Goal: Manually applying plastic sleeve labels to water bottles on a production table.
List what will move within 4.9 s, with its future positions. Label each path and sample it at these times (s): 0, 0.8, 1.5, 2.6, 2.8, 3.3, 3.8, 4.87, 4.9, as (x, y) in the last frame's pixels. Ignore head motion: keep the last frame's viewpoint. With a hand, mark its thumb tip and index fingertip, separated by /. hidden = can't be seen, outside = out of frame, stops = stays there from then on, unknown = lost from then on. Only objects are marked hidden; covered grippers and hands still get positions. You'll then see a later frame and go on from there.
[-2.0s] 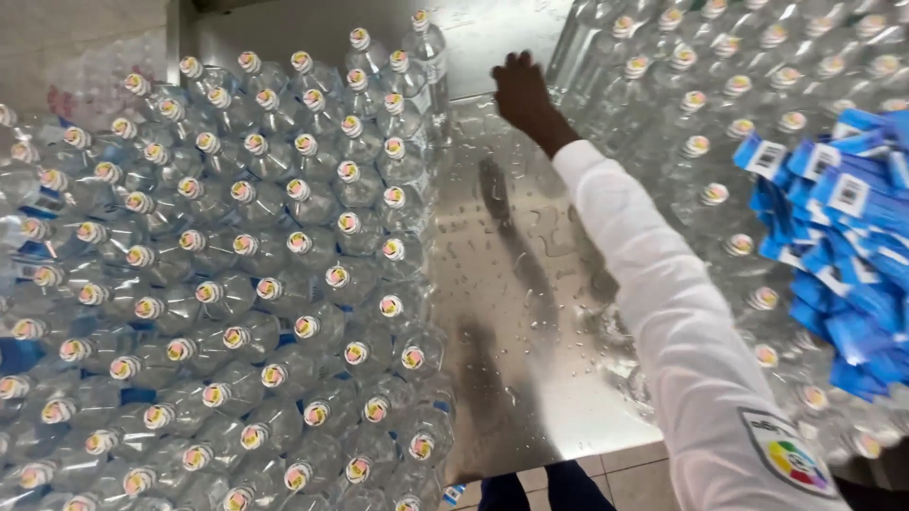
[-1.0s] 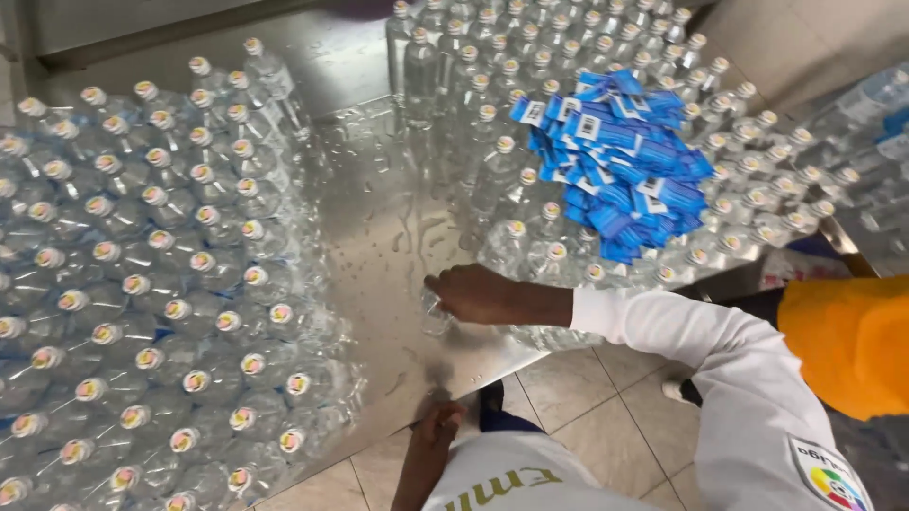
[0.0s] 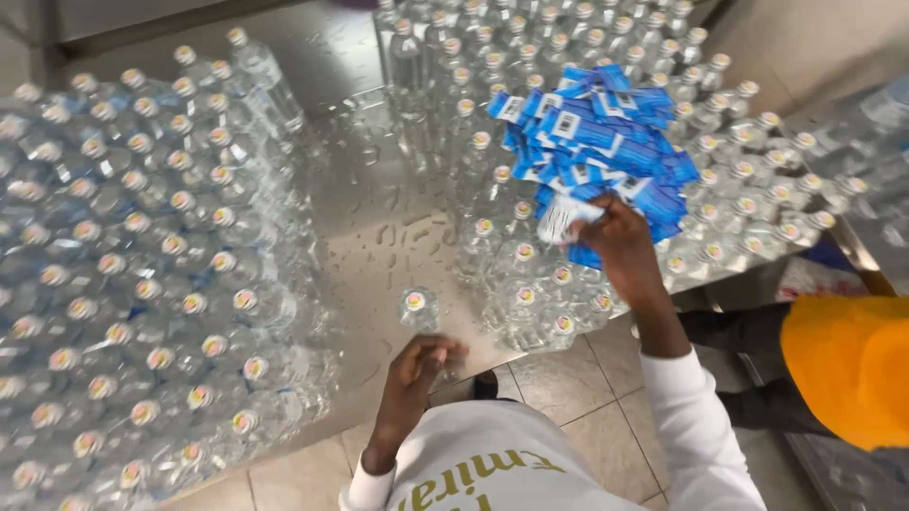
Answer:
blue and white sleeve label: (567, 219) (439, 361) (419, 348) (419, 350) (436, 339) (405, 303) (415, 303) (418, 319) (418, 318)
left hand: (441, 349)/(454, 343) (445, 335)/(438, 328) (390, 315)/(403, 356) (399, 322)/(411, 316) (409, 334)/(413, 333) (387, 284)/(382, 312) (403, 297)/(407, 295) (394, 313)/(390, 287) (393, 313)/(391, 288)
right hand: (571, 223)/(580, 213) (420, 319)/(439, 314) (420, 359)/(433, 360) (430, 338)/(440, 328) (449, 320)/(461, 310) (430, 314)/(431, 305) (421, 334)/(425, 327) (432, 304)/(428, 277) (432, 304)/(429, 277)

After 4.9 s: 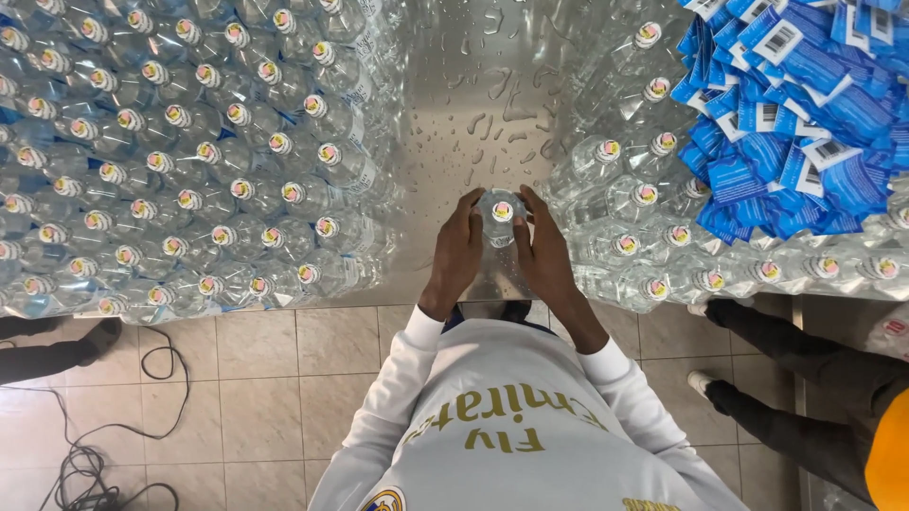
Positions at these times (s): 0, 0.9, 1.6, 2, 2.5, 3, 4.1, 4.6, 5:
clear water bottle: (500, 220) (499, 220) (467, 170) outside outside stops
blue and white sleeve label: (500, 230) (499, 234) (467, 180) outside outside stops
clear water bottle: (585, 169) (585, 169) (585, 169) (585, 169) (585, 169) (570, 179) (512, 248) stops
blue and white sleeve label: hidden hidden hidden hidden hidden hidden (705, 178) (526, 246) (460, 287)
left hand: (474, 215)/(479, 188) (464, 232)/(467, 214) (426, 218)/(425, 209) (425, 310)/(429, 307) (424, 299)/(431, 295) (478, 299)/(489, 301) (534, 306)/(544, 305) (504, 242)/(507, 232) (465, 265)/(490, 243)
right hand: (520, 220)/(525, 189) (521, 234)/(530, 197) (452, 194)/(488, 161) (404, 7)/outside (498, 25)/(510, 7) (573, 166)/(591, 159) (701, 202)/(706, 189) (554, 227)/(551, 218) (454, 295)/(479, 292)

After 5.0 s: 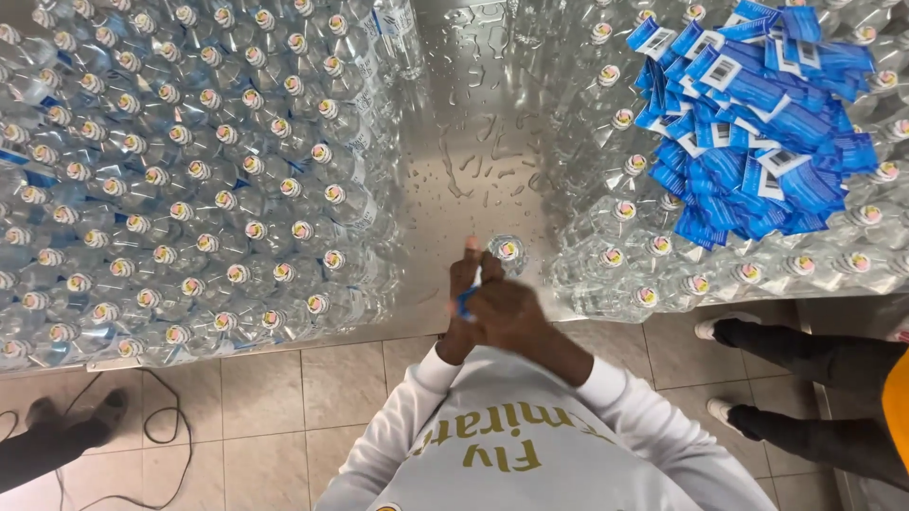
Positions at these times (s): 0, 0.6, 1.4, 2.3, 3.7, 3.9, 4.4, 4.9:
blue and white sleeve label: (466, 302) (517, 282) (510, 278) (495, 313) (521, 318) (520, 308) (524, 285) (528, 239)
left hand: (469, 281)/(490, 260) (488, 254)/(500, 259) (513, 277)/(500, 273) (506, 312)/(526, 314) (495, 312)/(500, 296) (491, 297)/(494, 280) (494, 258)/(498, 246) (500, 228)/(507, 217)
right hand: (460, 310)/(483, 306) (551, 253)/(545, 276) (514, 287)/(520, 262) (510, 297)/(506, 297) (513, 298)/(526, 296) (513, 294)/(520, 285) (538, 291)/(542, 287) (533, 273)/(541, 272)

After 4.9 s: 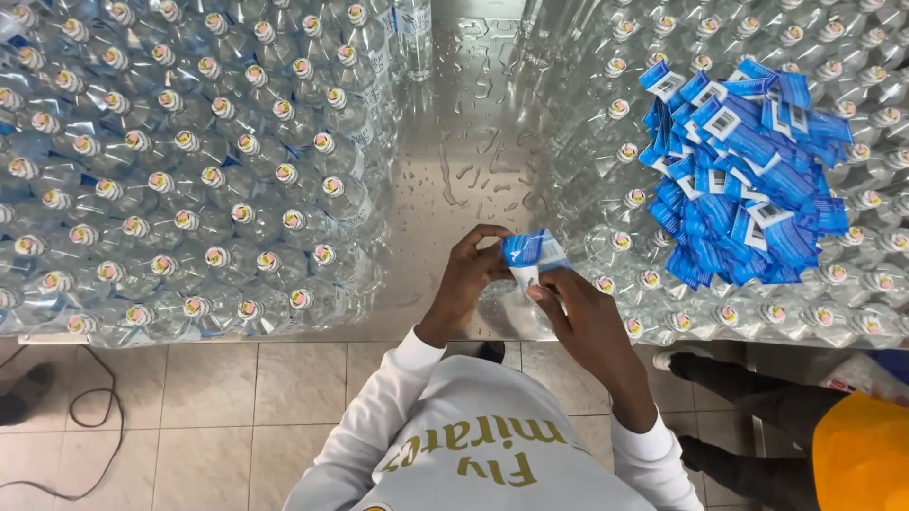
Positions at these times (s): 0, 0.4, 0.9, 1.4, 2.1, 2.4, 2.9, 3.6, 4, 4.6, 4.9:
blue and white sleeve label: (531, 257) (498, 270) (509, 270) (509, 268) (506, 274) (504, 277) (505, 283) stops
left hand: (503, 243)/(511, 232) (496, 258)/(490, 238) (501, 246)/(503, 241) (496, 256)/(498, 235) (491, 269)/(490, 243) (490, 281)/(485, 248) (490, 274)/(484, 244) (483, 282)/(481, 251) (481, 274)/(483, 250) (472, 277)/(475, 256) (440, 294)/(442, 276)
right hand: (534, 292)/(541, 292) (503, 297)/(504, 293) (505, 306)/(500, 295) (502, 301)/(497, 284) (529, 266)/(524, 245) (523, 268)/(520, 245) (521, 272)/(524, 244) (525, 281)/(527, 254) (526, 281)/(524, 255) (537, 278)/(528, 253) (473, 299)/(503, 263)

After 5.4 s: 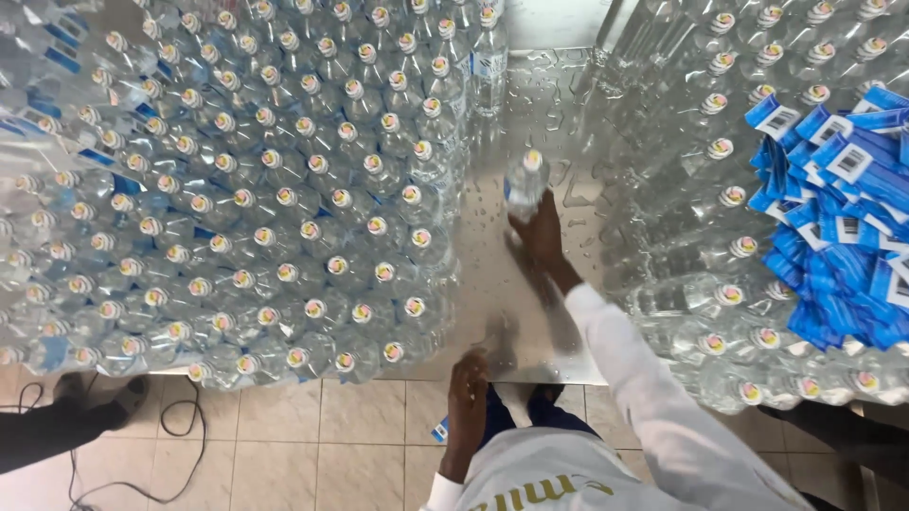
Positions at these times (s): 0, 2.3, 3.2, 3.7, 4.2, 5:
blue and white sleeve label: hidden hidden (849, 186) (679, 279) (586, 331) (573, 321)
left hand: (478, 376)/(483, 354) outside (641, 434)/(653, 442) (652, 348)/(636, 298) (575, 322)/(585, 326) (575, 320)/(576, 359)
right hand: (507, 213)/(531, 183) (672, 267)/(660, 231) (850, 201)/(848, 193) (691, 297)/(702, 287) (612, 295)/(615, 310) (581, 331)/(595, 347)

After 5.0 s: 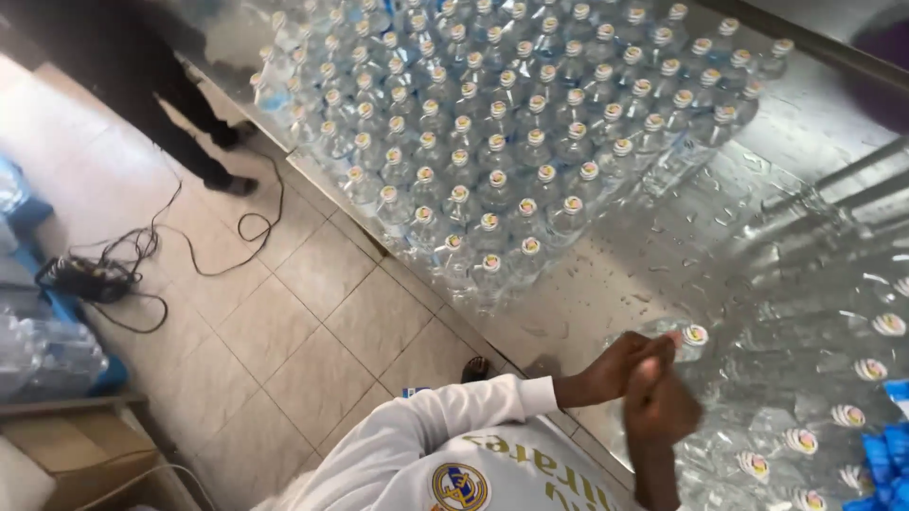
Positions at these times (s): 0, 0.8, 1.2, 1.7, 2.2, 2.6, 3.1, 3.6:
clear water bottle: (673, 339) (654, 345) (633, 337) (615, 330) stops
blue and white sleeve label: (656, 349) (584, 366) (586, 339) (587, 335) (610, 348) (622, 364) (638, 378) (635, 358)
left hand: (670, 340)/(641, 374) (580, 354)/(574, 346) (565, 332)/(574, 328) (582, 335)/(589, 323) (624, 355)/(604, 342) (611, 333)/(609, 352) (628, 372)/(630, 346) (627, 346)/(633, 320)
right hand: (654, 365)/(649, 392) (623, 351)/(695, 345) (592, 343)/(641, 327) (677, 380)/(732, 363) (617, 369)/(649, 345) (641, 374)/(657, 362) (656, 380)/(652, 361) (657, 375)/(663, 357)

